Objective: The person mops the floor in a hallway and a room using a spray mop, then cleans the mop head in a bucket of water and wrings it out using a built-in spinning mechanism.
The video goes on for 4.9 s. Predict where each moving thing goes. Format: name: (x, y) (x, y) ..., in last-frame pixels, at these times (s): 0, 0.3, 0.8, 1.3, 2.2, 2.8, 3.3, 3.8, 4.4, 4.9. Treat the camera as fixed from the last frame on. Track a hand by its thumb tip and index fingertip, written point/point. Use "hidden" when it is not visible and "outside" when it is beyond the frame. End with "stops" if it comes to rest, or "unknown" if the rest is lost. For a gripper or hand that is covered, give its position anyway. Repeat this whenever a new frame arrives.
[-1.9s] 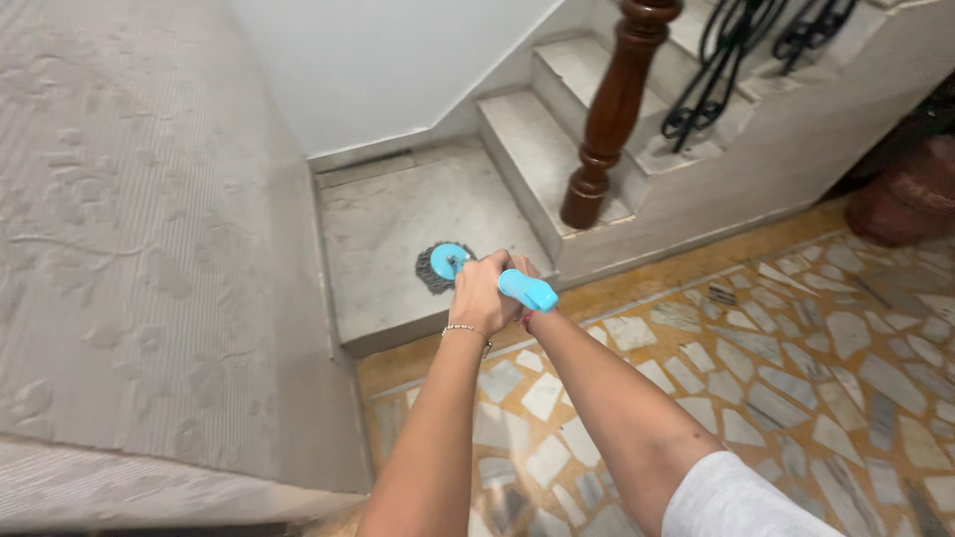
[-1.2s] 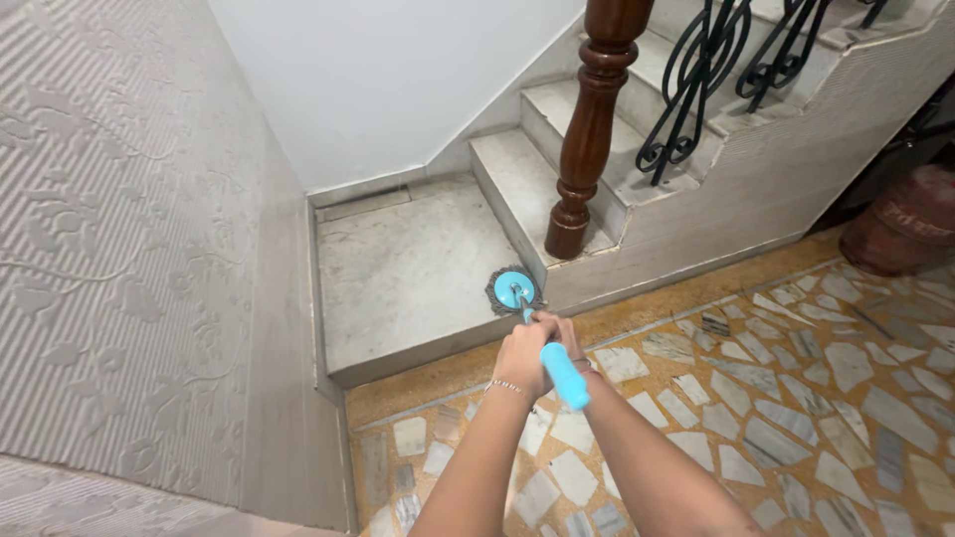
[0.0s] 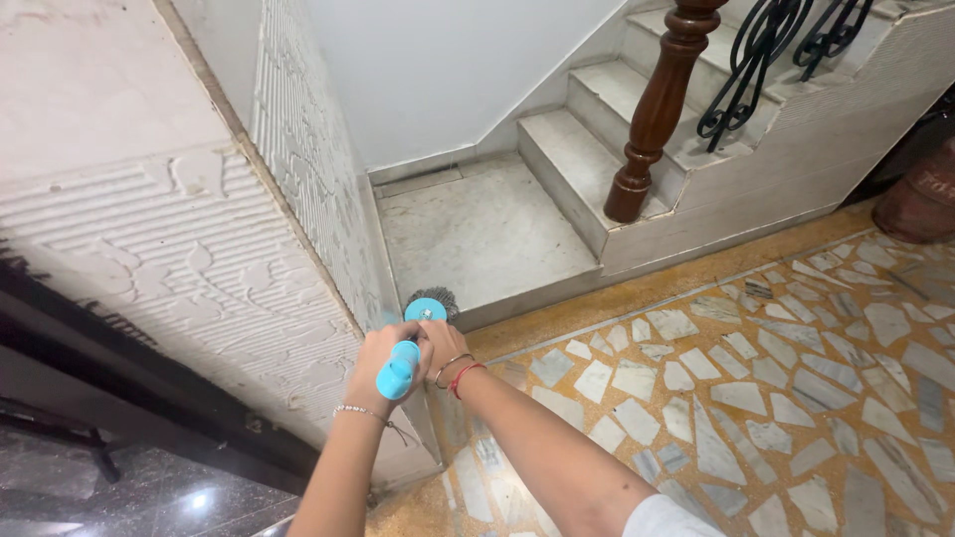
blue spin mop with steel handle: (416, 337) (444, 307) (586, 242) (786, 271) (596, 290) (591, 293) (724, 461) outside (637, 460) (465, 356)
left hand: (427, 341)/(423, 342) (470, 311)/(459, 305) (633, 223)/(624, 227) (816, 278)/(791, 273) (599, 277)/(600, 273) (611, 280)/(605, 281) (745, 482)/(739, 473) outside (611, 462)/(614, 462) (465, 357)/(466, 357)
right hand: (416, 343)/(419, 342) (440, 310)/(446, 307) (577, 247)/(574, 238) (729, 292)/(733, 283) (579, 300)/(589, 301) (592, 300)/(594, 303) (716, 457)/(718, 465) outside (618, 441)/(622, 448) (465, 356)/(470, 353)

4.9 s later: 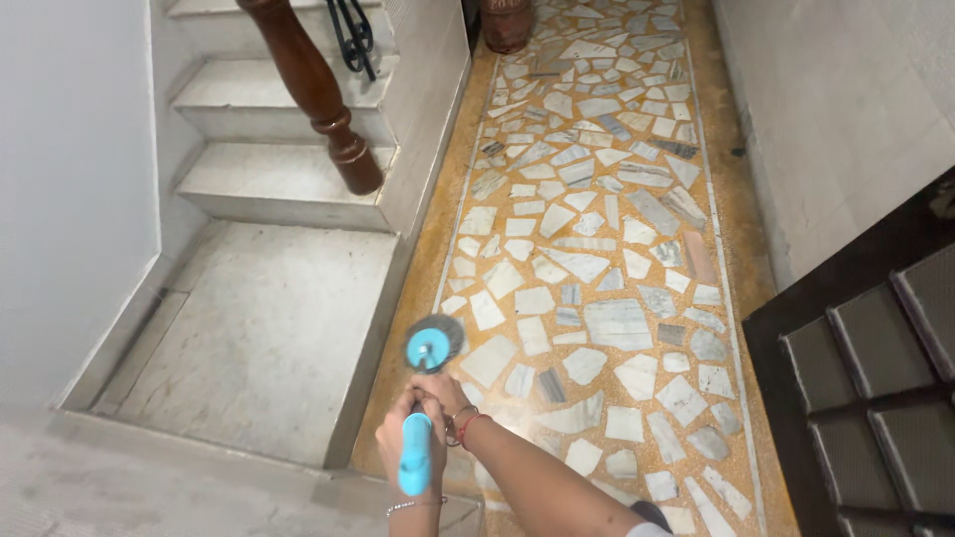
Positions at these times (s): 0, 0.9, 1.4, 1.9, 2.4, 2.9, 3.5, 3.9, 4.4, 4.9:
blue spin mop with steel handle: (419, 395) (636, 385) (826, 400) (738, 410) (533, 462) (479, 529) outside outside outside outside
left hand: (433, 396)/(429, 395) (700, 414)/(687, 402) (916, 455)/(911, 436) (784, 435)/(765, 432) (544, 498)/(539, 493) outside outside outside outside outside
right hand: (412, 397)/(412, 390) (631, 402)/(623, 393) (813, 397)/(798, 390) (711, 403)/(711, 393) (511, 456)/(516, 445) (471, 525)/(461, 508) (737, 535)/(669, 526) outside outside outside

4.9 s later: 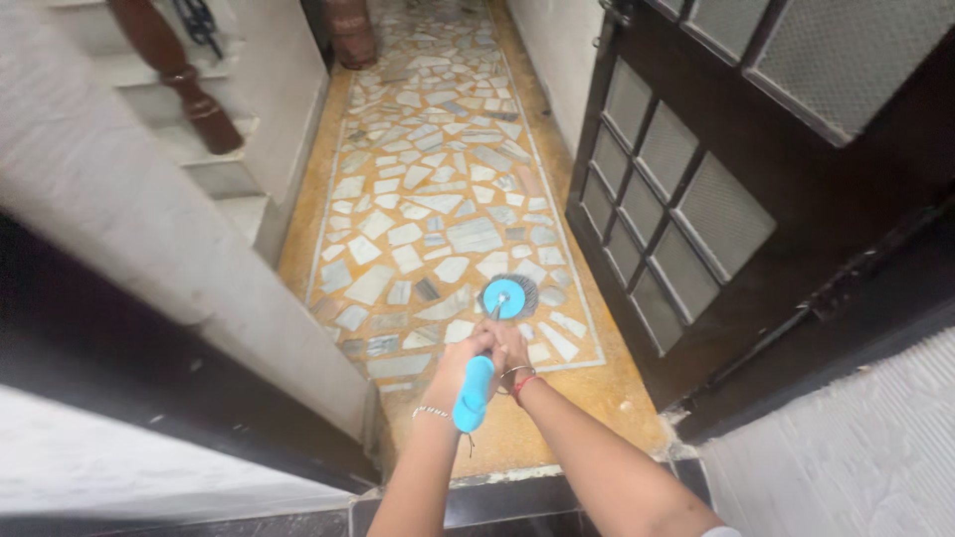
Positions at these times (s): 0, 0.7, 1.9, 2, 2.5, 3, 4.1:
blue spin mop with steel handle: (489, 340) (401, 391) (676, 342) (652, 353) (477, 465) outside (817, 441)
left hand: (506, 353)/(496, 356) (406, 379)/(403, 381) (734, 361)/(723, 354) (702, 364)/(691, 365) (497, 503)/(491, 494) outside outside
right hand: (477, 343)/(480, 338) (387, 401)/(385, 387) (647, 338)/(645, 329) (625, 346)/(624, 332) (458, 448)/(461, 432) outside/(396, 512) (745, 421)/(744, 391)

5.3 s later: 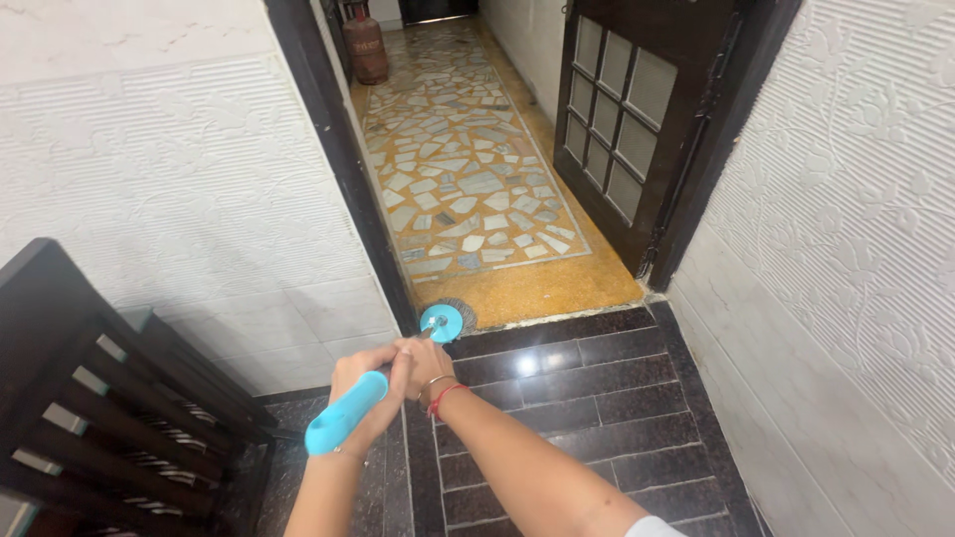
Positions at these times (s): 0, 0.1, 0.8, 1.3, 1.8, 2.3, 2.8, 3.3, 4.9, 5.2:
blue spin mop with steel handle: (400, 361) (408, 357) (621, 294) (696, 304) (617, 342) (459, 380) (388, 405) (365, 363) hidden hidden
left hand: (409, 350)/(407, 359) (422, 348)/(418, 355) (676, 300)/(672, 296) (751, 328)/(747, 316) (648, 351)/(637, 354) (469, 399)/(470, 399) (391, 422)/(388, 425) (374, 359)/(364, 359) unknown
right hand: (394, 358)/(400, 355) (400, 362)/(404, 351) (606, 298)/(604, 296) (679, 315)/(677, 312) (598, 345)/(598, 338) (438, 384)/(447, 378) (381, 415)/(386, 403) (369, 369)/(360, 330) unknown

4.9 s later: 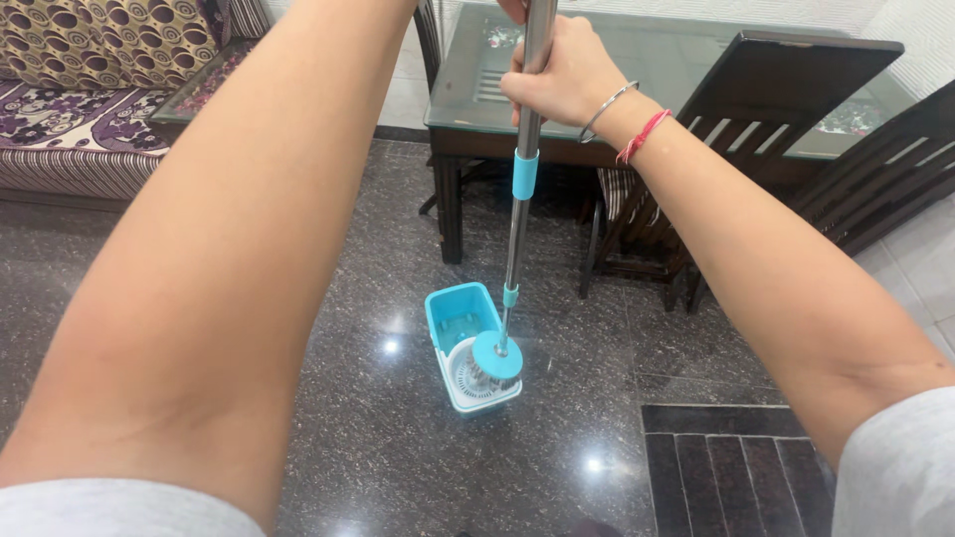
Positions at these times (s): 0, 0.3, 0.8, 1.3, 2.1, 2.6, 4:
blue spin mop with steel handle: (525, 176) (489, 176) (524, 139) (532, 161) (521, 199) (513, 218) (507, 272)
right hand: (510, 80)/(518, 92) (471, 88)/(481, 100) (496, 27)/(503, 47) (523, 84)/(529, 96) (505, 222)/(510, 220) (491, 247)/(505, 249) (448, 391)/(451, 391)

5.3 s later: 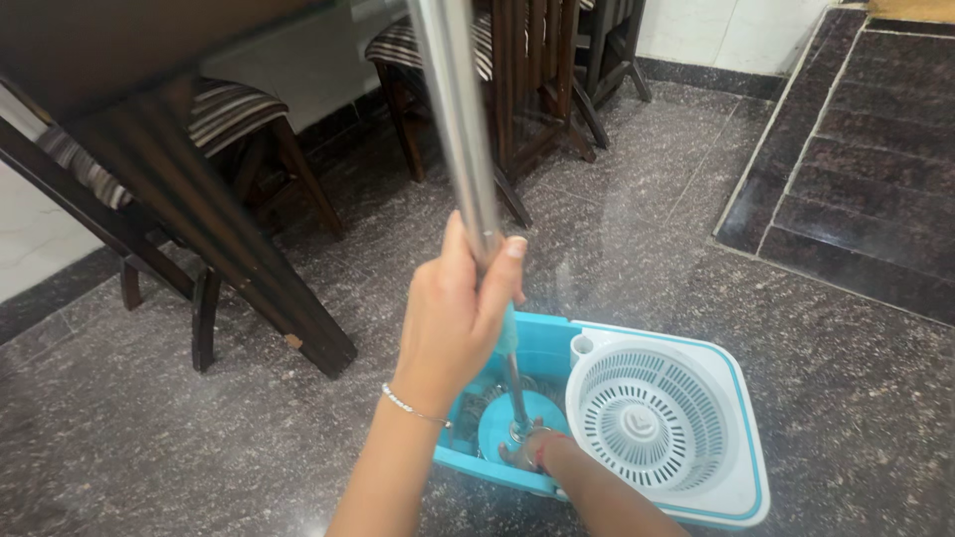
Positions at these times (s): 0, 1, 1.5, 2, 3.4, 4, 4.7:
blue spin mop with steel handle: (466, 149) (475, 111) (491, 122) outside outside outside outside
left hand: (518, 242)/(505, 238) (549, 250)/(516, 253) (545, 249)/(518, 253) (546, 267)/(541, 254) outside outside outside
right hand: (504, 450)/(515, 421) (464, 365)/(469, 353) (460, 375)/(441, 337) unknown

